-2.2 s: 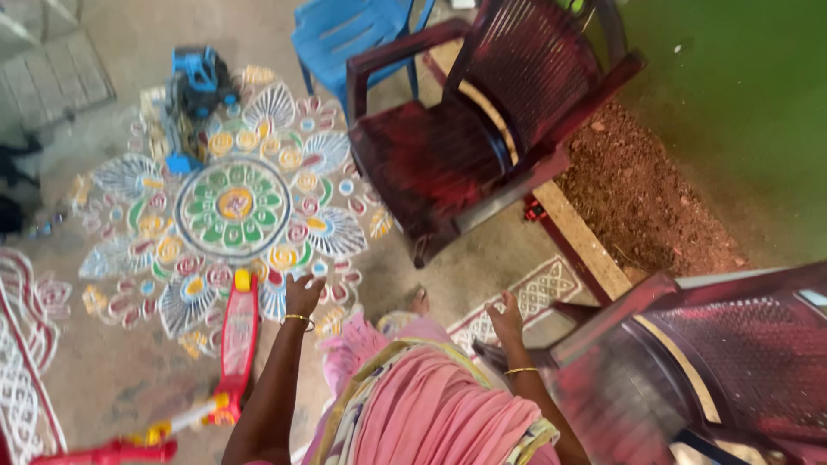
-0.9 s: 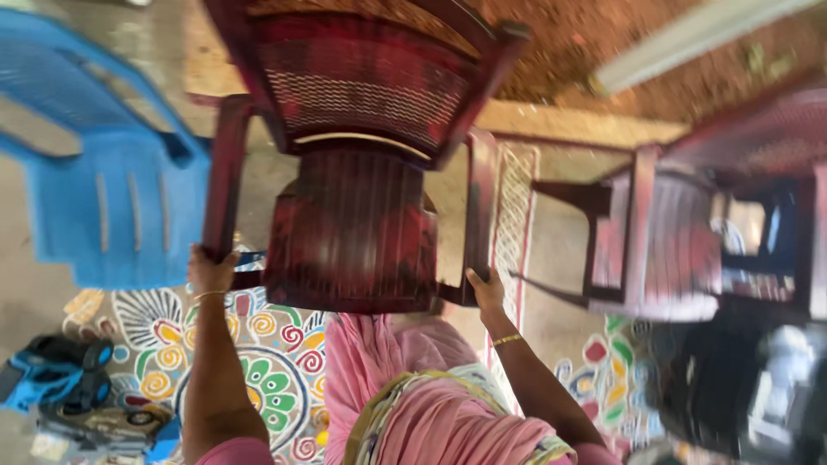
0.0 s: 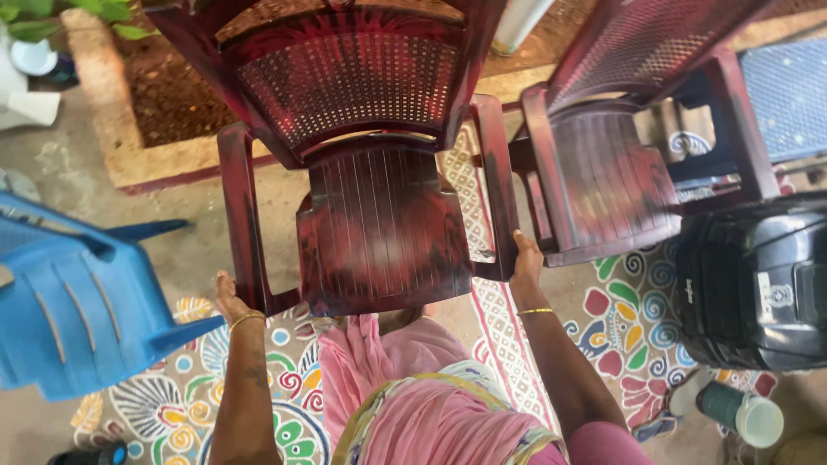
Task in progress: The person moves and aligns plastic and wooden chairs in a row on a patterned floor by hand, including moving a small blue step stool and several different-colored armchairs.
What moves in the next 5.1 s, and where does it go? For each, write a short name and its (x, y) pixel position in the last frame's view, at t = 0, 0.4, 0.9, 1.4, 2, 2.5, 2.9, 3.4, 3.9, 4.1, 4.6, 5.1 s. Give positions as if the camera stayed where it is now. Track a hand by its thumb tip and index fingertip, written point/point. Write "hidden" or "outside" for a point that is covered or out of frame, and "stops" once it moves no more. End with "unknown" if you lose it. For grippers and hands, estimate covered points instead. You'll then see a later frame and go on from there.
maroon plastic armchair: (372, 165) (399, 165) (397, 161) (388, 178) stops
blue plastic chair: (58, 278) (58, 278) (58, 278) (58, 278) (58, 278) (58, 278) (58, 278) (58, 278) (58, 278) (58, 278) (43, 269) (57, 267)
left hand: (216, 268)/(230, 270) (248, 257)/(267, 256) (260, 251)/(271, 250) (281, 284)/(253, 284) (191, 406)/(174, 416) outside outside outside outside outside (15, 358)/outside outside/(14, 333)
right hand: (517, 232)/(515, 235) (530, 224)/(530, 226) (526, 224)/(536, 223) (474, 264)/(503, 237) (378, 323)/(380, 285) (361, 360)/(362, 325) (342, 381)/(345, 348) (261, 411)/(265, 374) (191, 335)/(190, 309) (158, 330)/(158, 304) (173, 306)/(193, 289) (181, 296)/(195, 290)

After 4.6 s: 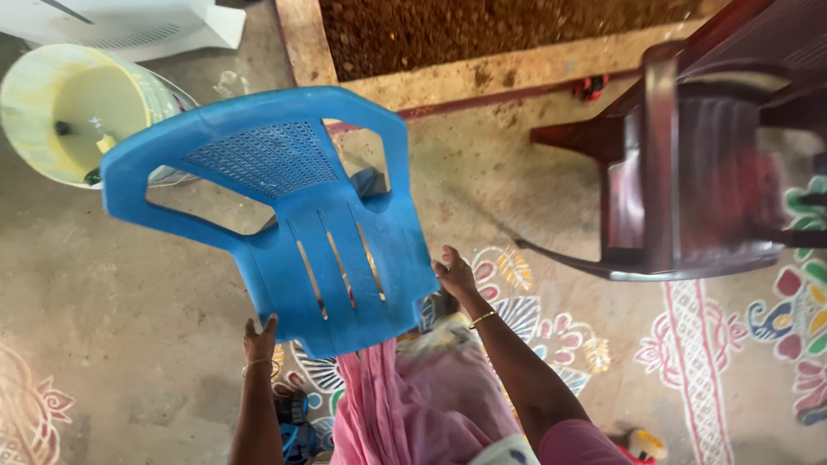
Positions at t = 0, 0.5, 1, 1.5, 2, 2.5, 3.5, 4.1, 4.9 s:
blue plastic chair: (310, 213) (321, 212) (426, 168) (458, 160) (471, 163) stops
left hand: (278, 308)/(246, 312) (249, 286)/(265, 280) (342, 235)/(355, 231) (375, 234)/(385, 231) (407, 288)/(387, 264) (366, 291)/(356, 275) (469, 297)/(446, 282) (464, 331)/(443, 326) (378, 329)/(371, 331)
right hand: (431, 262)/(443, 244) (425, 251)/(430, 245) (518, 222)/(520, 218) (541, 212)/(544, 209) (515, 322)/(532, 295) (557, 393)/(570, 385) (618, 446)/(627, 434) (620, 422)/(625, 405) (570, 356)/(577, 330)

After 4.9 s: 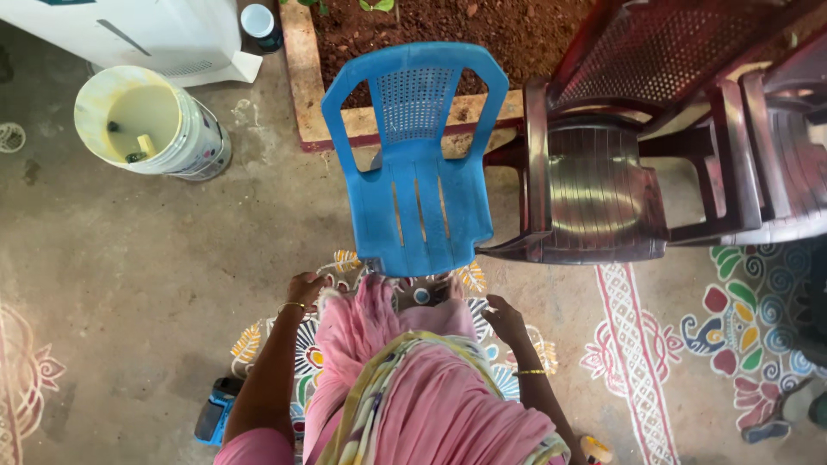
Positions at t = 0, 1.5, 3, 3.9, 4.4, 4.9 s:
blue plastic chair: (413, 161) (414, 163) (314, 240) (296, 185) (288, 193) (288, 193)
left hand: (330, 279)/(326, 283) (304, 299)/(302, 299) (240, 233)/(222, 226) (249, 306)/(241, 307) (315, 235)/(308, 232) (458, 225)/(455, 222)
right hand: (479, 306)/(487, 289) (420, 79)/(416, 35) (279, 199)/(277, 179) (288, 122)/(252, 73) (459, 287)/(449, 262) (571, 301)/(577, 277)

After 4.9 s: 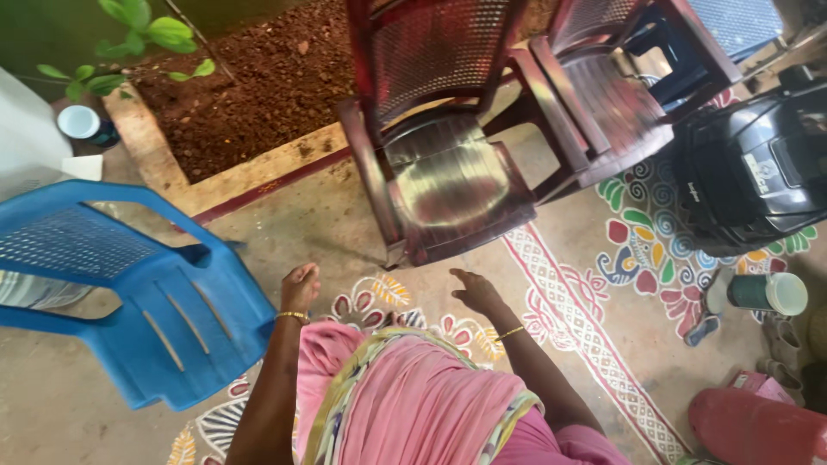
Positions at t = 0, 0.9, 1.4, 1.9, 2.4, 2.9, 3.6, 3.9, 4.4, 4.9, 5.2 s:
maroon plastic armchair: (433, 136) (446, 120) (436, 126) (408, 144) (358, 174) stops
maroon plastic armchair: (597, 71) (597, 71) (597, 71) (597, 71) (597, 71) (597, 71) (597, 71) (597, 71) (597, 71) (597, 71) (597, 51)
left hand: (318, 264)/(318, 260) (385, 206)/(377, 207) (372, 204)/(360, 221) (325, 238)/(332, 252) (272, 272)/(277, 283) (315, 281)/(286, 280) (427, 271)/(419, 280) (501, 243)/(488, 245) (529, 203)/(517, 207) (568, 149)/(554, 153) (576, 129)/(561, 135)
right hand: (453, 294)/(452, 270) (547, 195)/(562, 172) (550, 156)/(570, 138) (536, 173)/(550, 154) (482, 193)/(491, 175) (477, 211)/(492, 174) (592, 293)/(600, 273) (631, 305)/(636, 290) (643, 255)/(644, 240) (696, 173)/(702, 157) (718, 90)/(732, 69)

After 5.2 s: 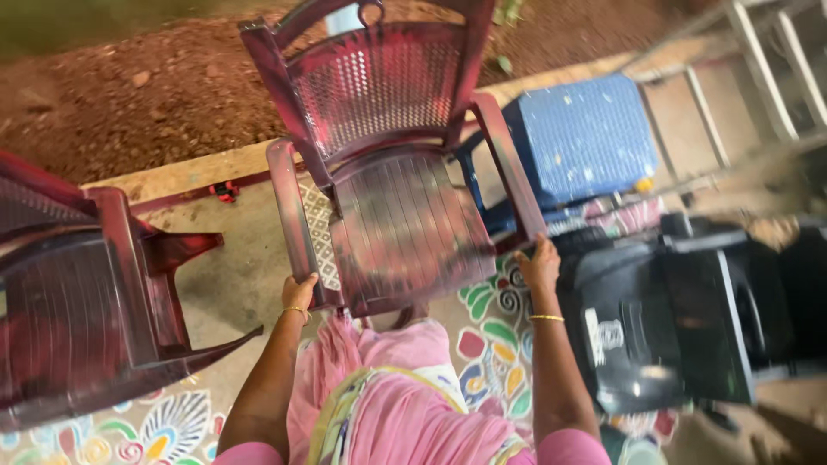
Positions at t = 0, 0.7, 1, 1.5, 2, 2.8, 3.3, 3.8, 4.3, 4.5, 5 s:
maroon plastic armchair: (394, 168) (368, 179) (321, 197) (293, 204) (300, 207) (310, 207) stops
blue plastic step stool: (579, 142) (579, 142) (579, 142) (579, 142) (579, 142) (579, 142) (579, 142) (579, 142) (574, 136) (579, 137) (549, 155)
left hand: (319, 267)/(311, 268) (262, 271)/(277, 271) (196, 306)/(213, 298) (181, 309)/(195, 316) (201, 306)/(185, 312) (309, 317)/(284, 316) (360, 258)/(354, 251) (468, 205)/(464, 203) (522, 159)/(516, 163) (527, 155)/(521, 160) (501, 181)/(493, 182)
right hand: (516, 251)/(536, 229) (497, 226)/(508, 211) (448, 243)/(463, 226) (419, 254)/(437, 233) (419, 254)/(441, 229) (447, 291)/(454, 264) (526, 335)/(538, 317) (599, 203)/(622, 187) (622, 139)/(636, 133) (619, 135)/(633, 130) (590, 158)/(603, 146)

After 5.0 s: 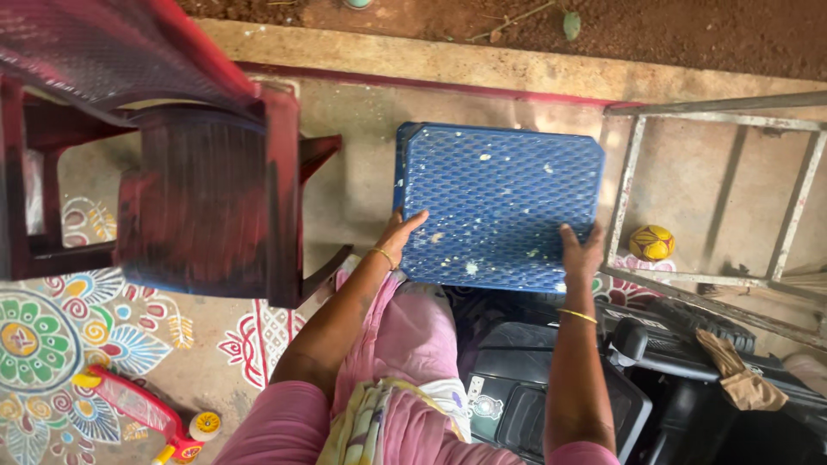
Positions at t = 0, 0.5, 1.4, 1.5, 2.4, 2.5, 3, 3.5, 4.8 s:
blue plastic step stool: (500, 207) (444, 210) (408, 233) (408, 233) (408, 233) (408, 233) (408, 233) (408, 233) (473, 199)
left hand: (427, 213)/(427, 204) (383, 210)/(359, 202) (182, 354)/(177, 353) (170, 371)/(176, 375) (217, 409)/(228, 416) (221, 408)/(231, 415) (198, 388)/(204, 393) (206, 324)/(210, 319) (404, 209)/(398, 195)
right hand: (563, 226)/(592, 215) (496, 230)/(540, 212) (382, 300)/(393, 267) (372, 289)/(383, 255) (337, 299)/(338, 266) (341, 286)/(342, 253) (342, 304)/(349, 267) (398, 341)/(422, 312) (533, 219)/(568, 211)

